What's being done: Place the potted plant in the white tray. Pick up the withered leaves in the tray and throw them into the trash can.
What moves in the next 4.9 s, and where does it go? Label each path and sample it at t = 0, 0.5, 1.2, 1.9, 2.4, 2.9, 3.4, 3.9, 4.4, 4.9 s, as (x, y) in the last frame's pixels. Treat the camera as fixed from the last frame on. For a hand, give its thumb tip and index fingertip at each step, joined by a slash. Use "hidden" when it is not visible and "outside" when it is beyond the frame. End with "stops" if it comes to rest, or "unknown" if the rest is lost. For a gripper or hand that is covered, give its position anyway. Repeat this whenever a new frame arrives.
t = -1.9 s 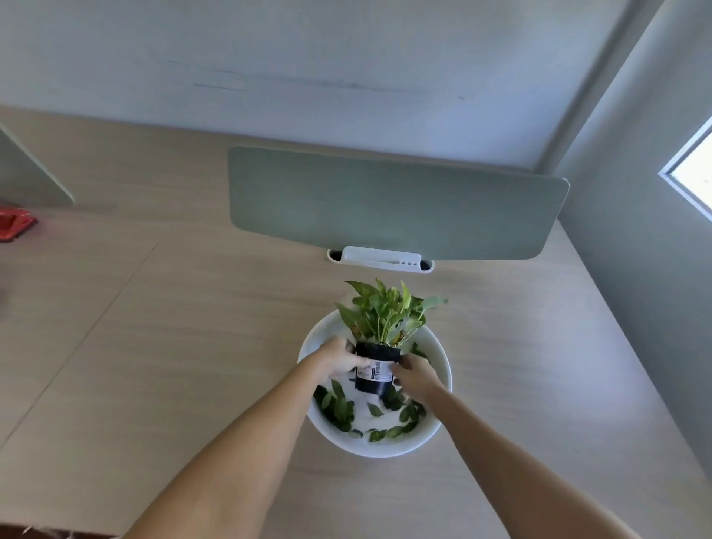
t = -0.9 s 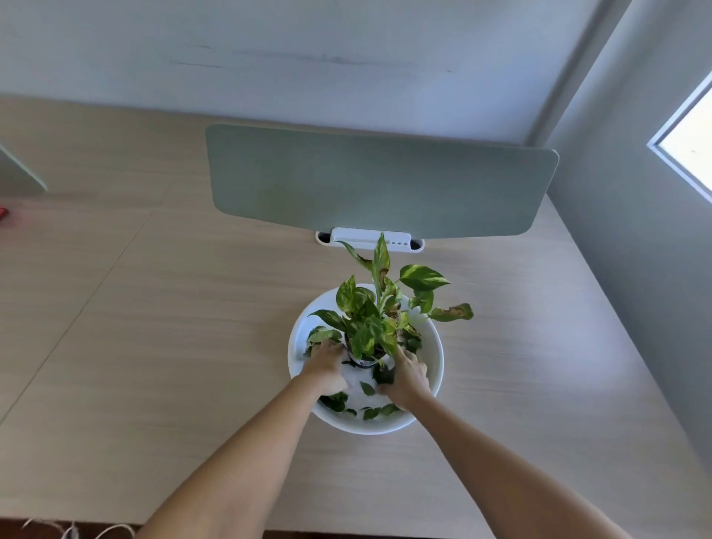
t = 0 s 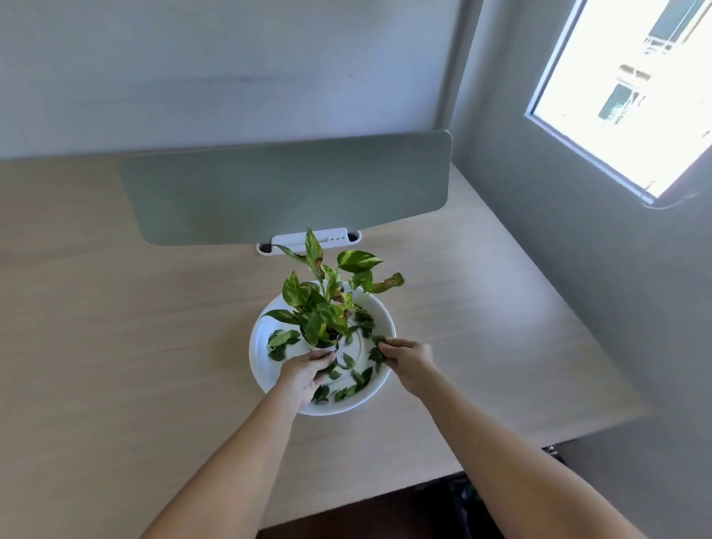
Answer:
bunch of loose green leaves: (323, 367) (547, 426) (544, 508) hidden hidden hidden hidden hidden hidden hidden
bunch of loose green leaves: (378, 351) (580, 430) (555, 518) hidden hidden hidden hidden hidden hidden hidden
bunch of loose green leaves: (281, 342) (281, 342) (281, 342) (281, 342) (281, 342) (285, 339) (289, 361) (342, 378) (545, 437) (556, 518)
bunch of loose green leaves: (363, 322) (363, 322) (363, 322) (363, 322) (363, 322) (369, 328) (367, 343) (413, 340) (590, 439) (567, 526)
left hand: (336, 360)/(334, 355) (541, 420)/(546, 414) (541, 503)/(529, 500) (567, 402)/(573, 405) (334, 377)/(332, 375) (285, 360)/(303, 327) (280, 358)/(292, 362) (350, 384)/(351, 375) (550, 450)/(561, 443) (554, 516)/(549, 509)
right hand: (378, 348)/(381, 344) (574, 427)/(582, 423) (572, 530)/(567, 523) (611, 421)/(612, 419) (407, 362)/(405, 357) (353, 345)/(358, 318) (370, 343)/(363, 348) (408, 349)/(411, 346) (593, 451)/(593, 448) (588, 532)/(583, 519)

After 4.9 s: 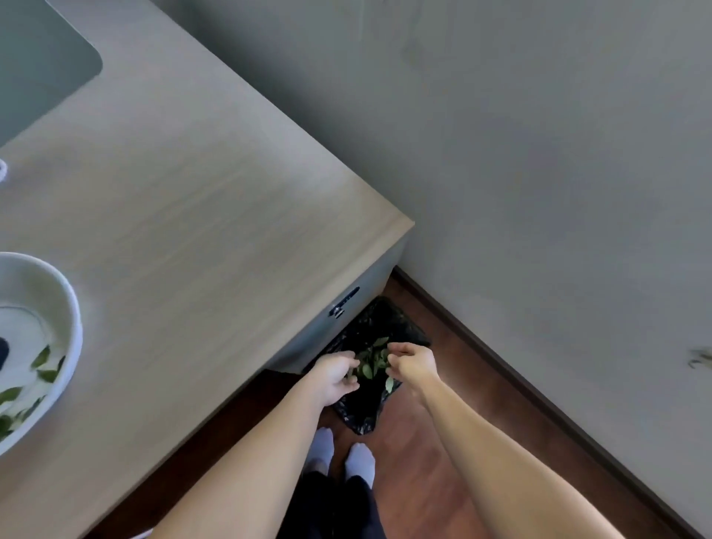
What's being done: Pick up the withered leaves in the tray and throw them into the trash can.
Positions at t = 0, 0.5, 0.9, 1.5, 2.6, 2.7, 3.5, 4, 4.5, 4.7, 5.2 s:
bunch of loose green leaves: (6, 423) (6, 423) (6, 423) (6, 423) outside outside (358, 365) (368, 364) hidden hidden hidden
bunch of loose green leaves: (31, 408) (31, 408) (31, 408) (31, 408) (10, 364) (43, 355) (385, 360) (389, 357) hidden hidden hidden
left hand: (357, 367)/(359, 359) (349, 345)/(352, 337) (243, 310)/(254, 303) outside outside outside (356, 373)/(351, 366) (364, 351)/(358, 345) (312, 299)/(315, 293) (182, 311)/(173, 313) outside
right hand: (391, 359)/(387, 350) (399, 339)/(394, 326) (328, 274)/(327, 266) (10, 369)/(21, 339) (33, 365)/(20, 358) (63, 352)/(52, 344) (390, 364)/(389, 357) (397, 355)/(397, 344) (375, 280)/(374, 271) (287, 272)/(286, 261) (47, 347)/(43, 343)

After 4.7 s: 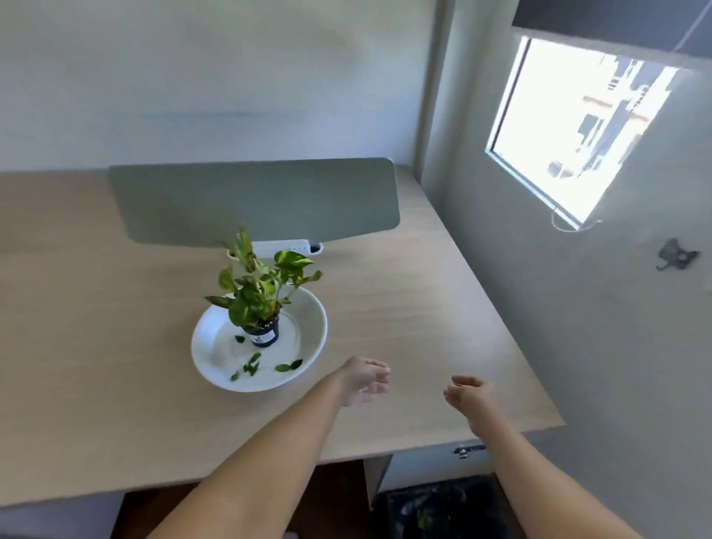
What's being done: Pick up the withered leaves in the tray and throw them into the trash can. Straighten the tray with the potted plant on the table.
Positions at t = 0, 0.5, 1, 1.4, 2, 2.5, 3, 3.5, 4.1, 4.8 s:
few small green leaves: (239, 339) (239, 339) (234, 351) (230, 363) (235, 371) (248, 370) (419, 443) (456, 519) hidden hidden
few small green leaves: (288, 366) (288, 366) (282, 368) (272, 364) (249, 372) (313, 345) (473, 459) (473, 522) hidden hidden
left hand: (391, 375)/(389, 374) (223, 340)/(216, 344) (248, 351)/(237, 340) (224, 360)/(223, 360) (217, 365)/(219, 365) (244, 373)/(237, 370) (425, 448)/(416, 444) (456, 519)/(454, 512) (465, 454)/(460, 449) (220, 354)/(227, 351)
right hand: (448, 392)/(449, 385) (304, 350)/(302, 346) (284, 361)/(290, 359) (275, 361)/(268, 356) (257, 367)/(248, 369) (317, 350)/(312, 345) (468, 461)/(471, 461) (482, 534)/(482, 526) (501, 455)/(499, 453) (308, 352)/(303, 350)

